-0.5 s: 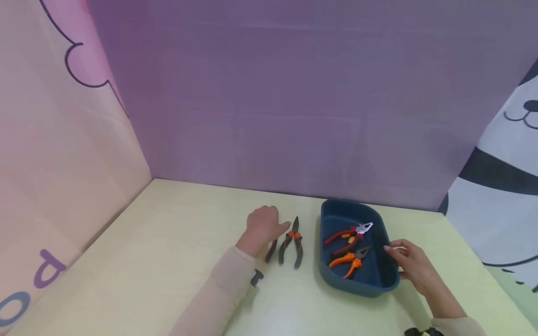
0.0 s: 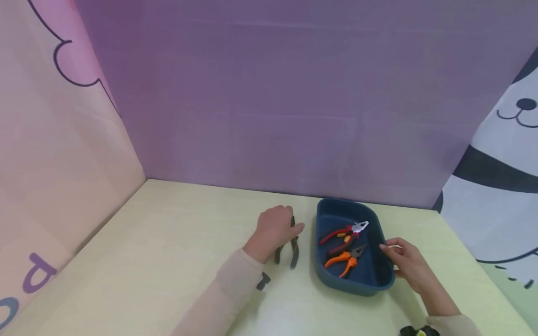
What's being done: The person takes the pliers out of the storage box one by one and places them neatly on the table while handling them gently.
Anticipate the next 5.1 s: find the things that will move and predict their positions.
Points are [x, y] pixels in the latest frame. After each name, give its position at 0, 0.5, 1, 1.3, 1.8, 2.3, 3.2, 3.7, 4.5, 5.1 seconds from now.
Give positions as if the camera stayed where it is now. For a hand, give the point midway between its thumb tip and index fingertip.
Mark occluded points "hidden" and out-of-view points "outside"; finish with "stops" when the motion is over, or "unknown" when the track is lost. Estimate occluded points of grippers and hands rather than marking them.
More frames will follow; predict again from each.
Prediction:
left hand: [297, 226] [309, 225] [323, 231] [331, 235] [340, 239] [345, 242] [347, 247] [345, 246] stops

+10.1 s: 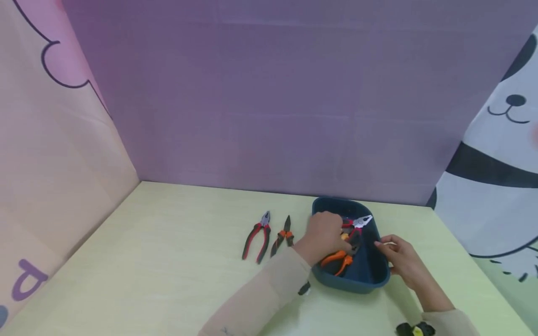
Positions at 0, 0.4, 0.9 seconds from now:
red and black pliers: [350, 228] [347, 229] [337, 226]
left hand: [345, 245] [341, 246] [328, 244]

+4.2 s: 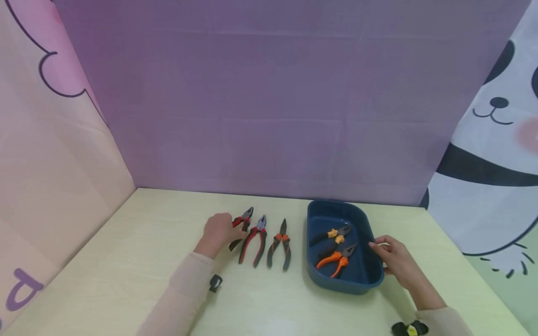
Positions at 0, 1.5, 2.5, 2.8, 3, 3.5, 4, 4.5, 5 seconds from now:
left hand: [240, 234] [236, 237] [237, 239] [237, 239] [237, 239] [236, 230] [243, 226] [255, 228] [268, 230]

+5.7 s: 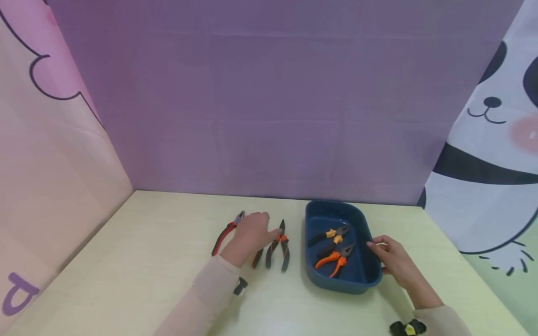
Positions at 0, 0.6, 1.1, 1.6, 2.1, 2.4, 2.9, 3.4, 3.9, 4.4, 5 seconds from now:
left hand: [275, 228] [288, 226] [306, 225] [320, 231] [334, 238] [338, 244] [336, 255] [336, 260] [341, 267] stops

